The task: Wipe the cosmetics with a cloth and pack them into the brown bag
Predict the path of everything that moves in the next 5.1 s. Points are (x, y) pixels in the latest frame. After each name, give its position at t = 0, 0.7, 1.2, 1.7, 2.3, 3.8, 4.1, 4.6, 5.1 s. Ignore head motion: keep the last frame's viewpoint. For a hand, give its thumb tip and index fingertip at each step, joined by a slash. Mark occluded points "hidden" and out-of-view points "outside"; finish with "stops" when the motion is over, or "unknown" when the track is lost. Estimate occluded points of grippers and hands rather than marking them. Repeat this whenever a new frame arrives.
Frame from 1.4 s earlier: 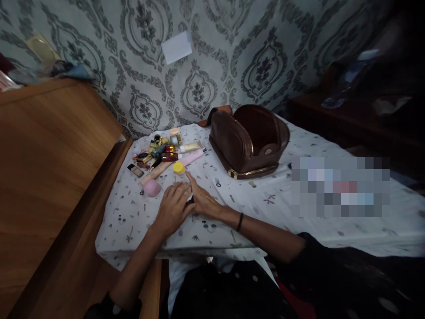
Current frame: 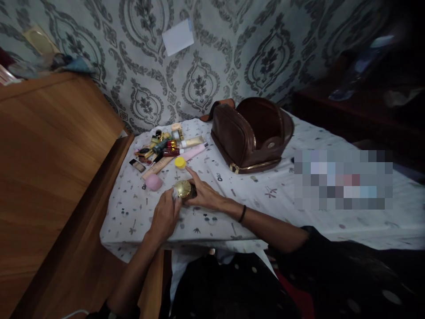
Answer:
frosted glass jar with gold lid: (184, 190) (192, 188) (183, 189) (181, 191) (184, 192) (195, 187) stops
white wiping cloth: (175, 193) (191, 186) (172, 200) (172, 200) (172, 192) (191, 190) (184, 186) stops
left hand: (179, 198)/(177, 190) (192, 187)/(194, 187) (172, 184)/(176, 187) (170, 207)/(175, 195) (172, 197)/(173, 192) (196, 202)/(196, 180) (194, 198)/(192, 177) (190, 192)/(192, 180) (193, 196)/(191, 177)
right hand: (185, 202)/(185, 166) (189, 200)/(187, 164) (181, 201)/(178, 176) (182, 200)/(175, 183) (189, 198)/(186, 182) (196, 194)/(192, 181) (198, 196)/(190, 174) (196, 191)/(191, 175) (196, 191)/(192, 175)

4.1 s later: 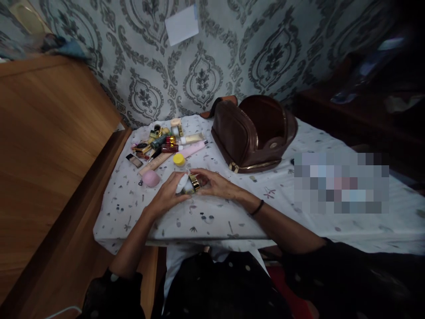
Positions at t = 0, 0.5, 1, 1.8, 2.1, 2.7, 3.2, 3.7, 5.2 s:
white wiping cloth: (182, 183) (182, 187) (182, 184) (184, 184) (180, 187) (183, 187) (181, 184) (184, 184) (179, 193)
left hand: (192, 196)/(190, 174) (188, 190)/(190, 178) (191, 194)/(190, 174) (189, 192)/(189, 174) (192, 196)/(188, 177) (186, 187)/(192, 178) (189, 192)/(187, 174) (189, 188)/(192, 175) (178, 189)/(180, 188)
right hand: (196, 194)/(189, 172) (194, 189)/(189, 173) (194, 189)/(190, 172) (194, 184)/(191, 173) (195, 191)/(190, 175) stops

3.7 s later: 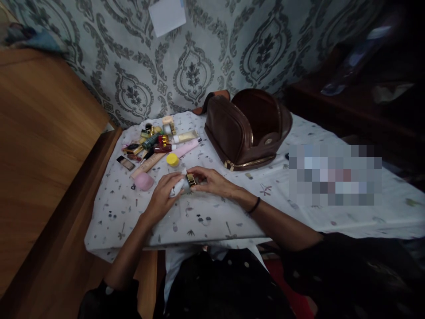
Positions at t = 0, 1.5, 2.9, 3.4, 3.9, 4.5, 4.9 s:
frosted glass jar with gold lid: (188, 182) (185, 185) (183, 187) stops
white wiping cloth: (179, 186) (173, 196) (171, 185) (166, 189) (167, 193) (166, 190) (170, 193)
left hand: (184, 190)/(186, 176) (172, 193)/(174, 191) (173, 188)/(173, 174) (168, 188)/(167, 185) (169, 189)/(171, 184) (167, 189)/(171, 184) (170, 194)/(175, 190)

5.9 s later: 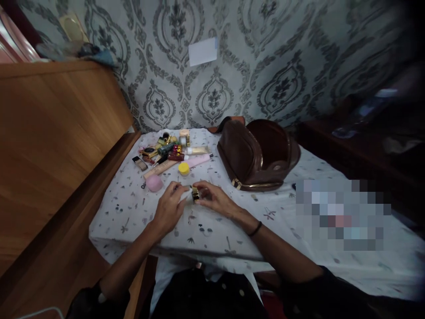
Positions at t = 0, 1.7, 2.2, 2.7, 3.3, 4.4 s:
frosted glass jar with gold lid: (192, 193) hidden (251, 147) stops
right hand: (195, 203)/(192, 187) (239, 142)/(241, 139) (254, 119)/(254, 117) (286, 115)/(275, 117) (203, 193)/(199, 193) (192, 202)/(187, 203)

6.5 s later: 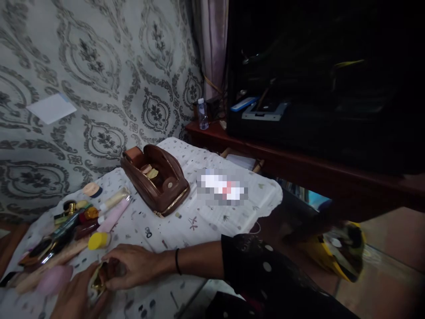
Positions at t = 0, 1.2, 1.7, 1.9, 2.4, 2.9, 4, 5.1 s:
white wiping cloth: (94, 287) (70, 300) (103, 274) (99, 278) (83, 284) (83, 293) (91, 297) (88, 295)
frosted glass jar with gold lid: (100, 278) (112, 279) (116, 269) (116, 271) (123, 273) (124, 269) (126, 265) (126, 264)
left hand: (104, 288)/(97, 268) (61, 283)/(70, 279) (103, 272)/(107, 259) (104, 283)/(98, 260) (79, 286)/(85, 269) (83, 290)/(92, 275) (89, 301)/(97, 279) (88, 298)/(96, 277)
right hand: (106, 293)/(99, 262) (117, 293)/(108, 269) (118, 300)/(111, 270) (119, 292)/(111, 270) (118, 290)/(109, 270) (118, 290)/(109, 271) (115, 290)/(109, 274) (111, 292)/(109, 273)

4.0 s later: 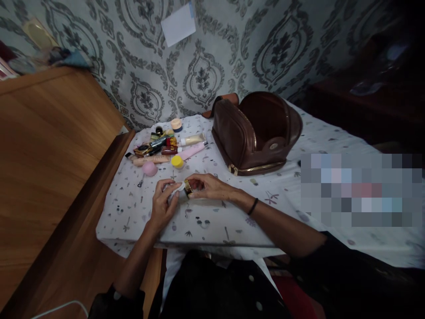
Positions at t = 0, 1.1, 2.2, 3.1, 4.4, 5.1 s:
frosted glass jar with gold lid: (184, 190) (184, 189) (185, 187) (185, 186) (187, 174) (193, 175)
right hand: (189, 197)/(185, 186) (187, 197)/(186, 186) (189, 197)/(184, 176) (187, 193)/(187, 181) (194, 169)/(192, 180) (198, 168)/(197, 174)

